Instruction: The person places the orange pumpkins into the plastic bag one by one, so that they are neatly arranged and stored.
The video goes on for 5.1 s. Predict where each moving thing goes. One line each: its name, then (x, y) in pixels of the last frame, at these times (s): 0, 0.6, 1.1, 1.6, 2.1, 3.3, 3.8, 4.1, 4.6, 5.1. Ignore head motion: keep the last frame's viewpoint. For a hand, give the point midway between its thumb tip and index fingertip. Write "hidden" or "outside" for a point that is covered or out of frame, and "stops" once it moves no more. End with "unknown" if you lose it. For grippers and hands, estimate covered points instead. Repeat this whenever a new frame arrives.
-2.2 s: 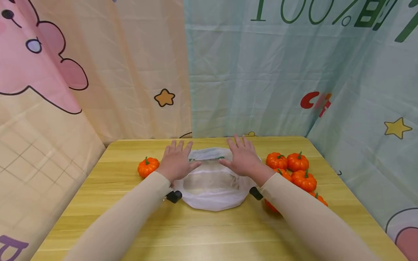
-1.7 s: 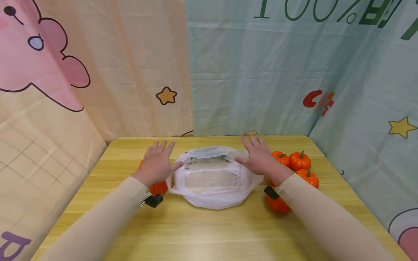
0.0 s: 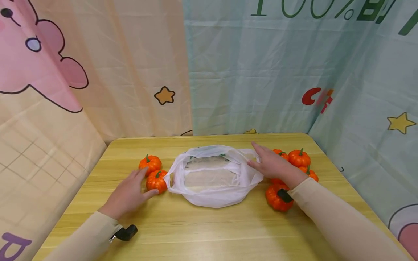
small orange pumpkin: (157, 181) (157, 181) (157, 181) (156, 181) (152, 176) (193, 160) (195, 164) stops
left hand: (151, 180) (153, 181) (154, 182) (154, 181) (149, 177) (192, 160) (194, 164) stops

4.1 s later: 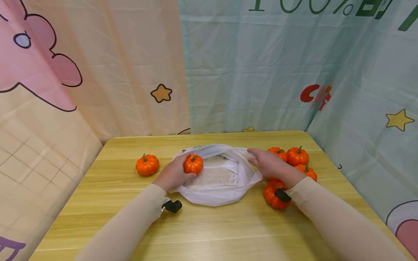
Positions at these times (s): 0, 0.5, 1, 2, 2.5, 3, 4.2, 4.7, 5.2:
small orange pumpkin: (193, 165) (193, 165) (191, 164) (187, 165) (184, 165) stops
left hand: (192, 164) (191, 164) (189, 163) (185, 162) (183, 161) (159, 150) (147, 163) unknown

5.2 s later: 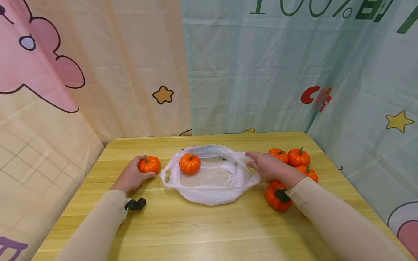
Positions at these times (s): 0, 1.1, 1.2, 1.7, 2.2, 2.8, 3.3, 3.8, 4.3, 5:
small orange pumpkin: hidden (180, 150) (186, 149) (207, 155) (211, 160) stops

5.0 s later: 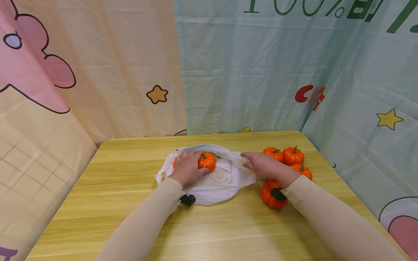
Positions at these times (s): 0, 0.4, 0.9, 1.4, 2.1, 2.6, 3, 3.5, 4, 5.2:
left hand: (205, 161) (205, 160) (201, 159) (174, 156) (163, 167) (165, 165) (164, 164) (163, 161) (162, 157) (162, 157)

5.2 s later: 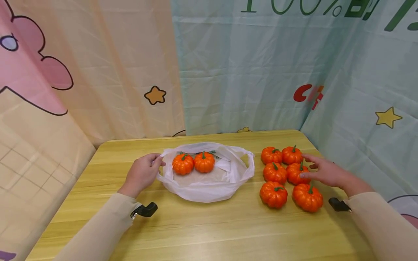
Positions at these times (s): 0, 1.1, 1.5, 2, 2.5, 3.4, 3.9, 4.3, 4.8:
small orange pumpkin: (298, 174) (298, 173) (298, 173) (297, 166) (286, 156) (248, 147) (227, 154) (226, 158) (225, 162)
right hand: (300, 166) (297, 171) (297, 171) (297, 163) (285, 152) (246, 144) (224, 151) (222, 156) (222, 160)

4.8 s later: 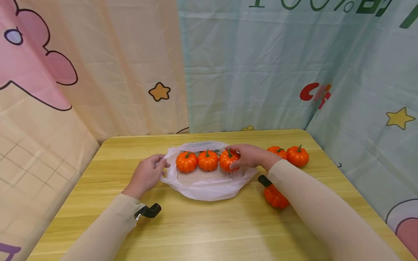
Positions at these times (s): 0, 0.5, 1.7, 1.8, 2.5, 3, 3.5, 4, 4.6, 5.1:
right hand: (226, 159) (226, 158) (229, 157) (229, 157) (237, 150) (261, 150) (288, 165) (308, 185) (314, 197) (312, 196)

